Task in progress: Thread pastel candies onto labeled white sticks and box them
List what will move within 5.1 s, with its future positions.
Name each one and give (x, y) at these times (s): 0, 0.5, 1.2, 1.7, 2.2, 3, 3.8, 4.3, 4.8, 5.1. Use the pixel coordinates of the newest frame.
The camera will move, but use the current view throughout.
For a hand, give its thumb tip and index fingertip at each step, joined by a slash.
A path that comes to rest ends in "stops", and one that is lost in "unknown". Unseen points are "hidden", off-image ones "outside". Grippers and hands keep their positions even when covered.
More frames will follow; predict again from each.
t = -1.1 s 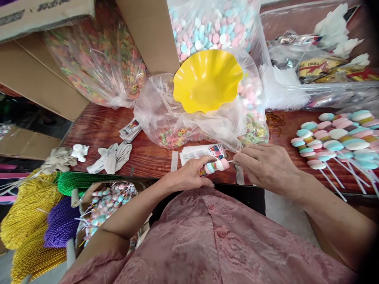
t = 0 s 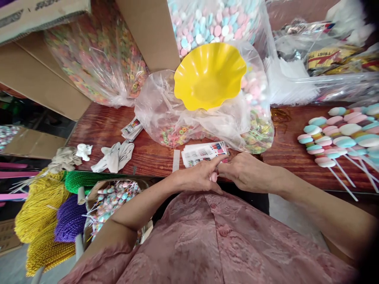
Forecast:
pastel candy skewer: (213, 177) (206, 167) (208, 170) (205, 172) (202, 168) (197, 159) (202, 176) (189, 182) (192, 181) (193, 181)
clear printed candy wrapper: (204, 171) (198, 168) (203, 170) (207, 173) (205, 167) (197, 161) (202, 176) (189, 182) (192, 181) (193, 181)
left hand: (224, 195)/(229, 155) (208, 188)/(209, 179) (211, 184)/(210, 174) (220, 187)/(221, 177) (216, 183)/(216, 174) (203, 144)/(207, 149) (212, 156)/(213, 166) (210, 166)/(200, 174) (207, 165)/(203, 172) (215, 172)/(205, 179)
right hand: (225, 173)/(220, 176) (229, 163)/(225, 164) (220, 165)/(218, 165) (212, 165)/(199, 157) (211, 156)/(200, 147) (209, 151)/(212, 142) (209, 148)/(212, 151) (216, 163)/(206, 162) (214, 160)/(213, 165) (219, 170)/(215, 174)

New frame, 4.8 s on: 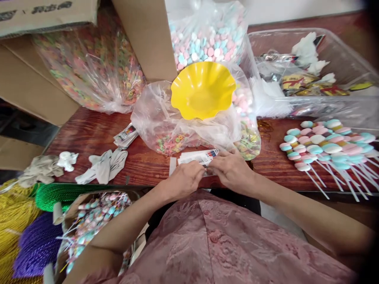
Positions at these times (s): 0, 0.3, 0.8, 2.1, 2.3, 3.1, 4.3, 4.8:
pastel candy skewer: (191, 190) (192, 190) (200, 179) (206, 180) (208, 181) (207, 184) hidden (207, 181)
clear printed candy wrapper: (191, 190) (192, 190) (200, 179) (206, 180) (208, 181) (205, 186) hidden (207, 181)
left hand: (205, 173)/(201, 180) (214, 180)/(203, 188) (214, 164)/(208, 170) (214, 171)/(215, 173) (216, 171)/(217, 172) (222, 175)/(215, 183) (208, 186)/(202, 193) (188, 164)/(189, 136)
right hand: (210, 168)/(209, 172) (216, 177)/(212, 181) (272, 141)/(267, 143) (221, 172)/(207, 166) (221, 172)/(208, 167) (218, 179)/(220, 181) (214, 159)/(212, 166) (189, 169)/(188, 169)

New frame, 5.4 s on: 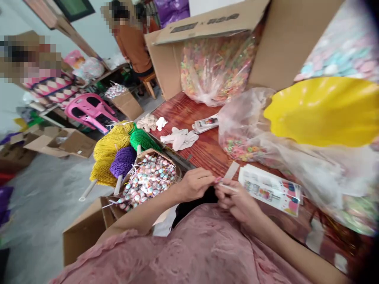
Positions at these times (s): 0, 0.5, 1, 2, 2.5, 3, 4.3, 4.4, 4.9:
pastel candy skewer: hidden hidden hidden hidden outside outside (332, 218) (329, 218) (312, 222)
clear printed candy wrapper: hidden hidden hidden (287, 188) (287, 188) (288, 190) (281, 190) (282, 191) (280, 196)
left hand: (210, 183)/(216, 183) (223, 187)/(234, 188) (272, 185)/(276, 185) (269, 183)/(269, 185) (271, 182)/(268, 185) (273, 179)/(274, 186) (274, 186)/(271, 186) (275, 187)/(272, 187) (277, 192)/(274, 193)
right hand: (216, 184)/(218, 191) (290, 221)/(279, 214) outside unknown

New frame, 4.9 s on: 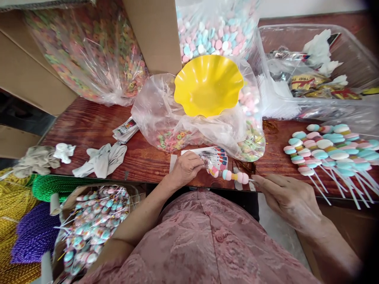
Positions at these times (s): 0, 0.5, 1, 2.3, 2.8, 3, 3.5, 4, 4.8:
pastel candy skewer: (228, 175) (224, 170) (221, 168) (208, 171) (208, 172) (212, 165) (201, 164) (202, 168) (203, 178)
clear printed candy wrapper: (208, 166) (209, 165) (211, 167) (200, 171) (201, 175) (200, 167) (188, 164) (189, 173) (194, 177)
left hand: (205, 165)/(205, 167) (207, 168)/(207, 166) (218, 174)/(211, 165) (206, 178)/(202, 169) (213, 194)/(216, 171) (202, 184)/(210, 153) (183, 164)/(186, 151) (185, 175)/(188, 172) (198, 181)/(193, 178)
right hand: (265, 182)/(255, 178) (257, 180)/(247, 176) (256, 179)/(243, 174) (241, 175)/(232, 179) (231, 169)/(227, 172) (236, 165)/(231, 169) (219, 168)/(223, 177) (230, 165)/(224, 169) (234, 179)/(224, 182)

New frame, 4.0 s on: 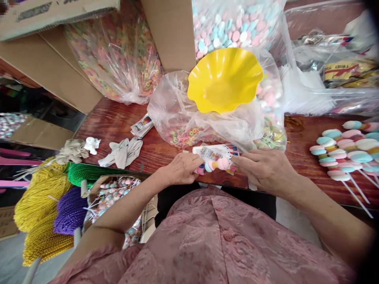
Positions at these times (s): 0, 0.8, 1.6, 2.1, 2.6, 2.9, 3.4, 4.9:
pastel candy skewer: (213, 165) (215, 175) (215, 177) (209, 169) (209, 176) (212, 170) (214, 170) (223, 174)
clear printed candy wrapper: (200, 169) (205, 174) (210, 181) (203, 170) (208, 176) (212, 171) (214, 170) (223, 174)
left hand: (196, 170)/(199, 168) (209, 177)/(204, 174) (215, 187)/(214, 183) (201, 174)/(198, 171) (215, 187)/(209, 181) (221, 182)/(213, 174) (223, 159)/(216, 163) (233, 154)/(229, 162)
right hand: (244, 163)/(237, 166) (247, 177)/(237, 180) (234, 177)/(231, 183) (234, 171)/(231, 177) (227, 178)/(224, 182) (227, 170)/(224, 171) (236, 156)/(224, 155) (239, 151)/(239, 153)

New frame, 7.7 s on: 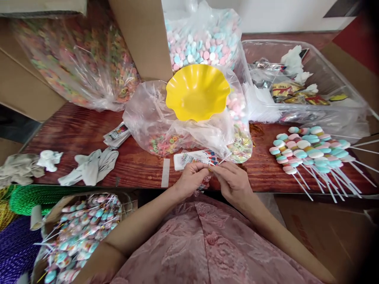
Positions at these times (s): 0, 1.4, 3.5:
pastel candy skewer: (204, 183) (194, 202) hidden
clear printed candy wrapper: (204, 183) (194, 202) hidden
gold twist tie: (210, 166) (211, 193) hidden
left hand: (214, 171)/(212, 177) (213, 206)/(209, 204) (96, 201)/(74, 200)
right hand: (221, 173)/(209, 169) (223, 207)/(214, 207) (186, 199)/(178, 201)

